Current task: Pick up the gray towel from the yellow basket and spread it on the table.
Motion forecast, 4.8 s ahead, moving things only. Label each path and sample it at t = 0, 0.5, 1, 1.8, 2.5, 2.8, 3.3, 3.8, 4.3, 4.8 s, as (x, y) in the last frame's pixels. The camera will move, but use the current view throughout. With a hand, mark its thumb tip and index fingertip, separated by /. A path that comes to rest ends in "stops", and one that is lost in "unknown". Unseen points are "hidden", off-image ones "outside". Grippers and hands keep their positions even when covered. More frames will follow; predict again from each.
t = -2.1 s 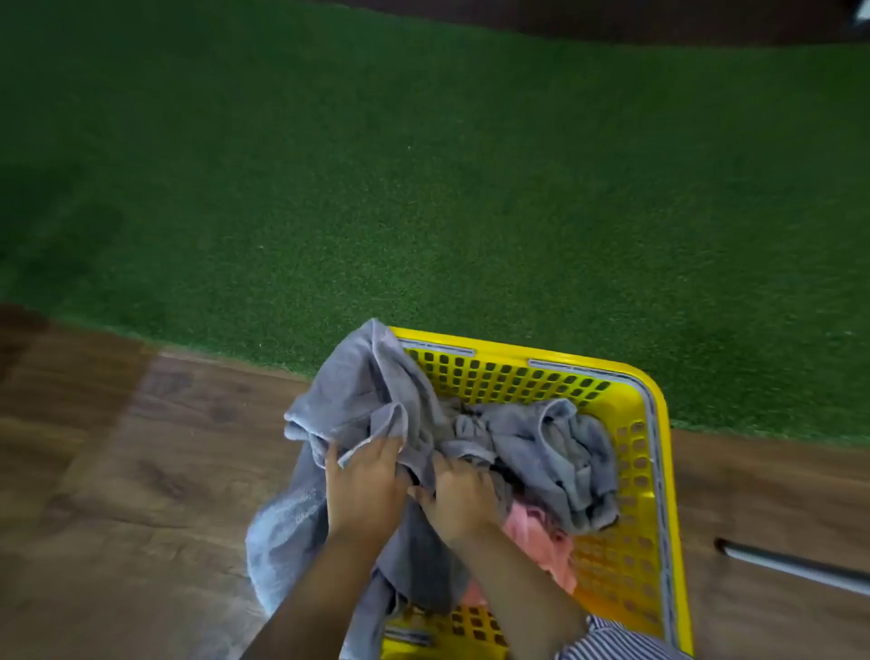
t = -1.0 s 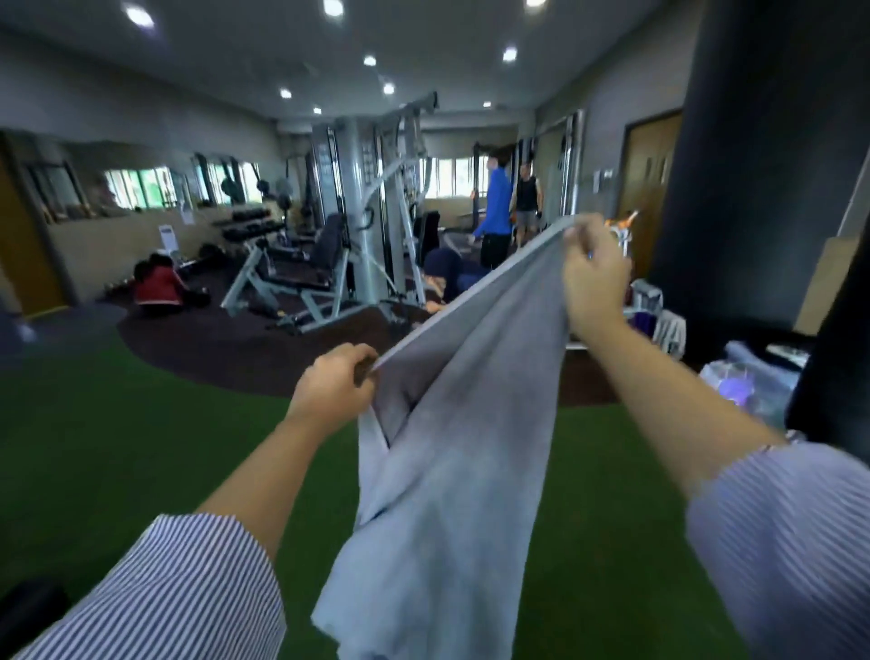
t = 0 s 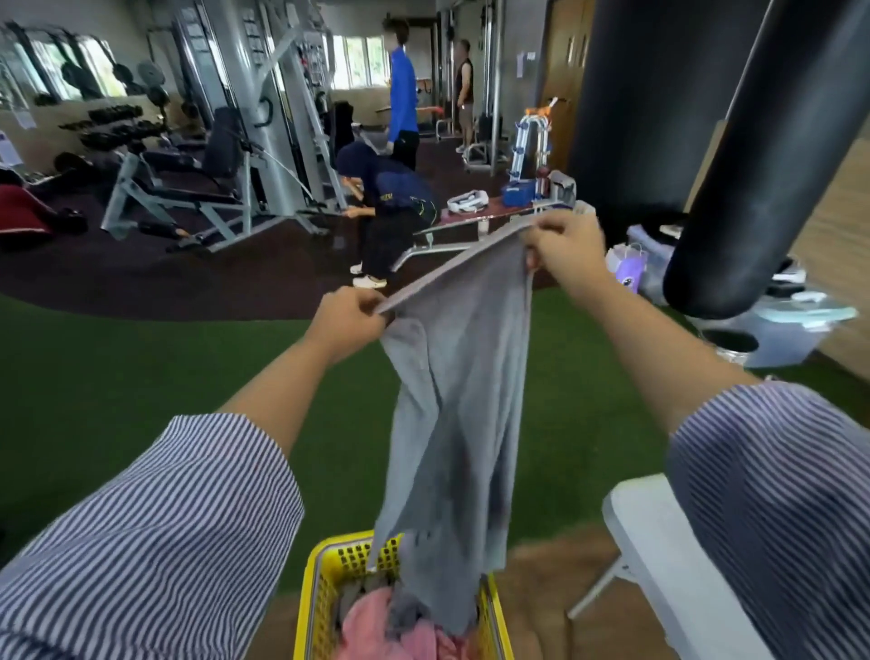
large gray towel: (455, 415) (474, 495) (481, 485) (581, 505) (652, 444) (629, 408) (650, 319) (713, 335) (695, 374) (788, 440)
left hand: (384, 318)/(387, 319) (472, 361)/(467, 349) (472, 303)/(484, 297) (567, 329)/(586, 318) (517, 359)/(524, 341) (522, 338)/(527, 332) (579, 245)/(586, 239) (627, 263)/(635, 259) (612, 301)/(623, 295) (659, 438)/(672, 425)
right hand: (539, 242)/(530, 246) (494, 369)/(488, 353) (473, 403)/(487, 409) (652, 439)/(666, 452) outside (835, 318)/(818, 320) (846, 246)/(842, 247) outside outside outside

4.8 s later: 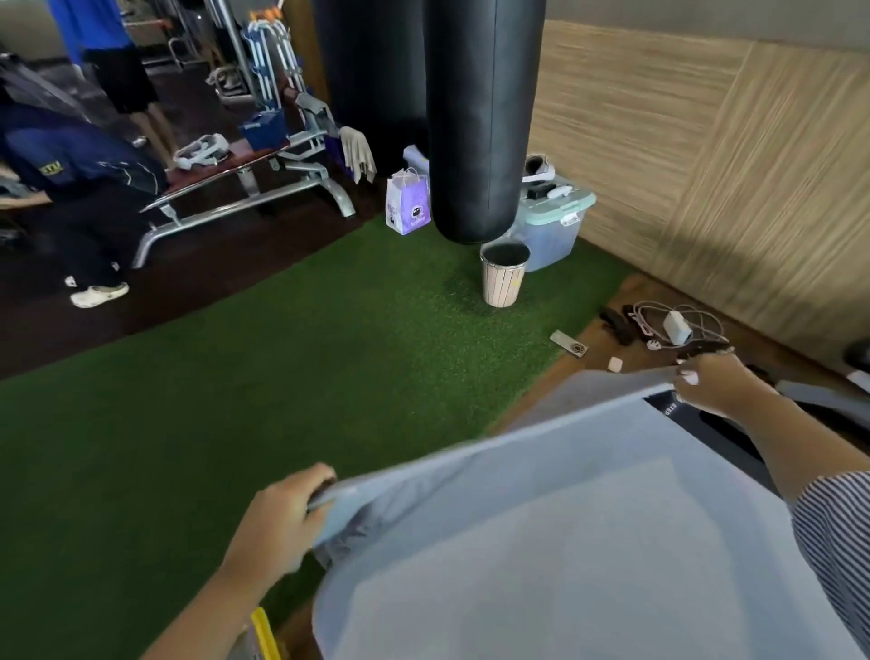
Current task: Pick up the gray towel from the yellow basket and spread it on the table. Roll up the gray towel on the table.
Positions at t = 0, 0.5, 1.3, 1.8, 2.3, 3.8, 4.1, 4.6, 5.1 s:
large gray towel: (489, 446) (525, 477) (535, 536) (615, 625) outside outside outside outside outside
left hand: (330, 523)/(337, 504) outside outside unknown
right hand: (690, 382)/(687, 381) outside outside outside unknown

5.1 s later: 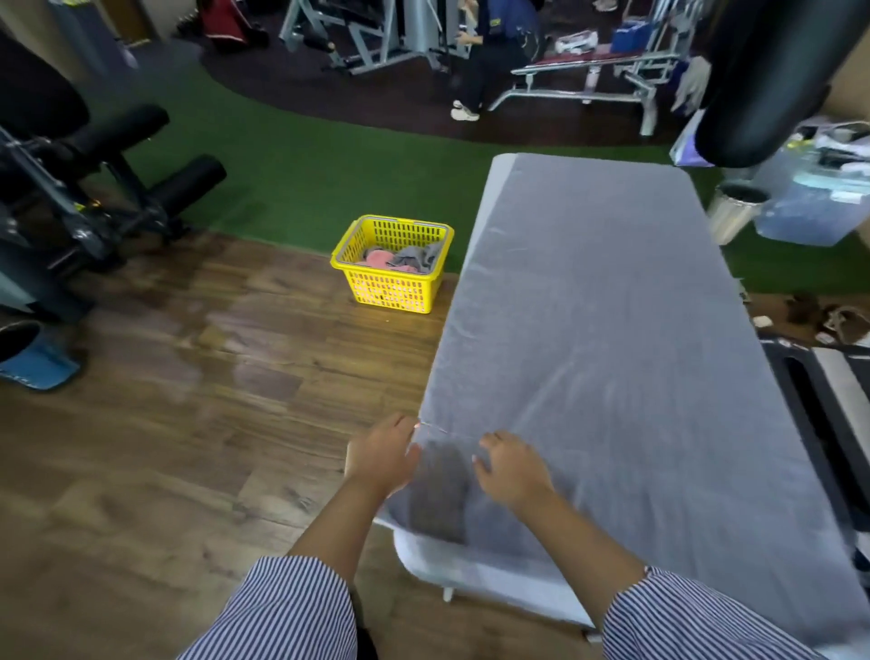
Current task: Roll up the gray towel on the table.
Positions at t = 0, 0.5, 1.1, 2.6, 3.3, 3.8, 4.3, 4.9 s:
large gray towel: (605, 327) (605, 327) (605, 327) (596, 267) (583, 296) (583, 296) (582, 314) (579, 317)
left hand: (417, 438)/(421, 419) (342, 319)/(350, 311) (414, 185)/(420, 185) (478, 156)/(478, 155) (544, 192)/(554, 191) (522, 311)/(545, 316) (527, 401)/(555, 400) (561, 443)/(580, 429)
right hand: (477, 451)/(484, 437) (390, 349)/(401, 354) (456, 237)/(465, 239) (480, 188)/(480, 191) (520, 230)/(542, 230) (489, 337)/(514, 349) (470, 434)/(500, 443) (621, 512)/(647, 507)

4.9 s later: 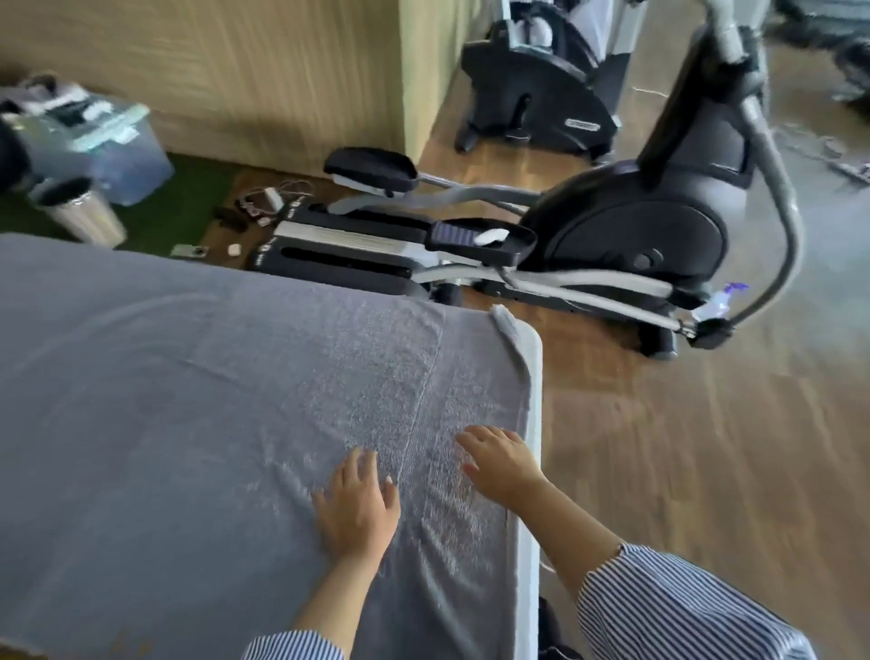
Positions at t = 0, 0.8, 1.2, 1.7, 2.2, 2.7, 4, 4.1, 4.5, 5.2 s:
large gray towel: (204, 435) (221, 431) (212, 442) (226, 438) (254, 428) (252, 426) (247, 423) (247, 424) (245, 424) (249, 418)
left hand: (390, 501)/(374, 474) (424, 595)/(402, 597) (421, 576)/(386, 568) (456, 566)/(432, 566) (527, 572)/(517, 587) outside outside outside outside outside
right hand: (464, 456)/(456, 430) (493, 443)/(474, 421) (493, 446)/(477, 424) (524, 407)/(510, 398) (553, 352)/(537, 351) (546, 351)/(535, 345) (542, 332)/(535, 340) (542, 332)/(536, 338) (537, 333)/(540, 338) (535, 337)/(532, 338)

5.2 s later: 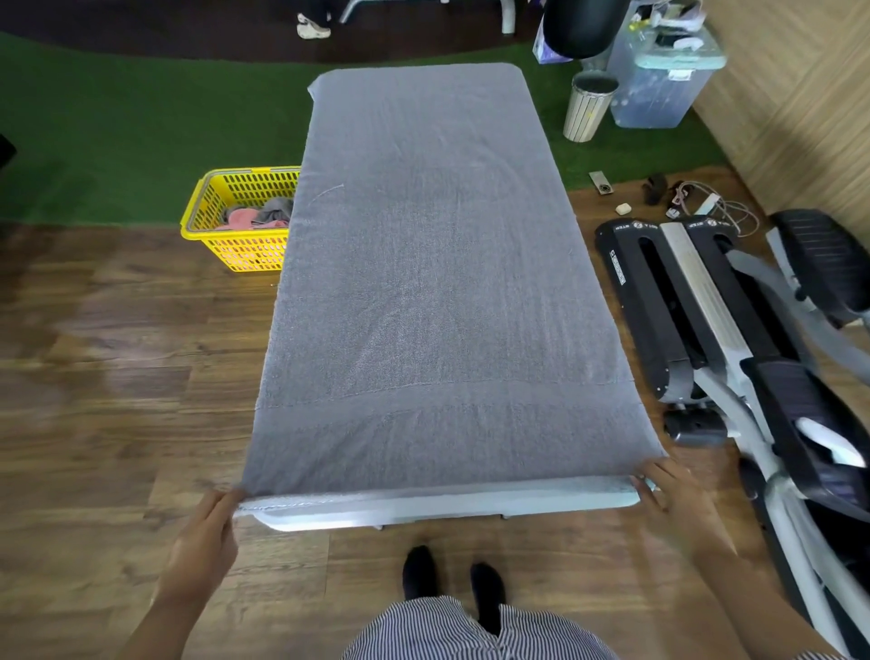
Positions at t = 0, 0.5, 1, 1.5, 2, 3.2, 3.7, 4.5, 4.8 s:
large gray towel: (442, 252) (431, 255) (431, 257) (433, 257) (431, 262) stops
left hand: (226, 521)/(238, 499) (260, 507)/(271, 494) (239, 520)/(262, 493) (272, 502)/(280, 486) (239, 527)/(271, 488) (267, 507)/(281, 483) (246, 497)/(262, 471) (273, 498)/(284, 475) (248, 509)/(277, 479)
right hand: (644, 491)/(638, 485) (654, 502)/(641, 484) (663, 512)/(637, 493) (638, 499)/(630, 485) (662, 507)/(634, 481) (642, 480)/(635, 481) (652, 491)/(633, 468) (643, 491)/(627, 467) (647, 490)/(640, 487)

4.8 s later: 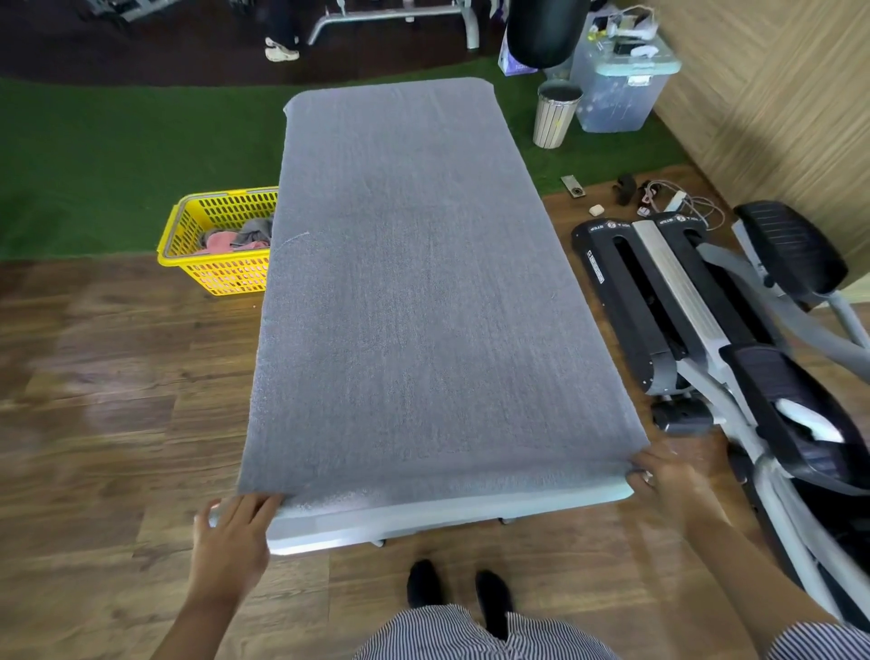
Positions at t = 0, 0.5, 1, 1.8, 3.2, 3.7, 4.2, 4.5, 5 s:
left hand: (244, 535)/(272, 501) (301, 512)/(296, 494) (271, 522)/(297, 492) (278, 521)/(303, 487) (293, 493)/(295, 474) (275, 503)/(284, 487) (270, 500)/(279, 487) (261, 520)/(267, 499) (268, 522)/(270, 507)
right hand: (641, 481)/(633, 478) (636, 488)/(623, 467) (627, 468)/(632, 482) (632, 477)/(623, 475) (631, 473)/(613, 445) (632, 471)/(619, 458) (642, 472)/(622, 456) (640, 466)/(627, 471) (443, 516)/(426, 476)

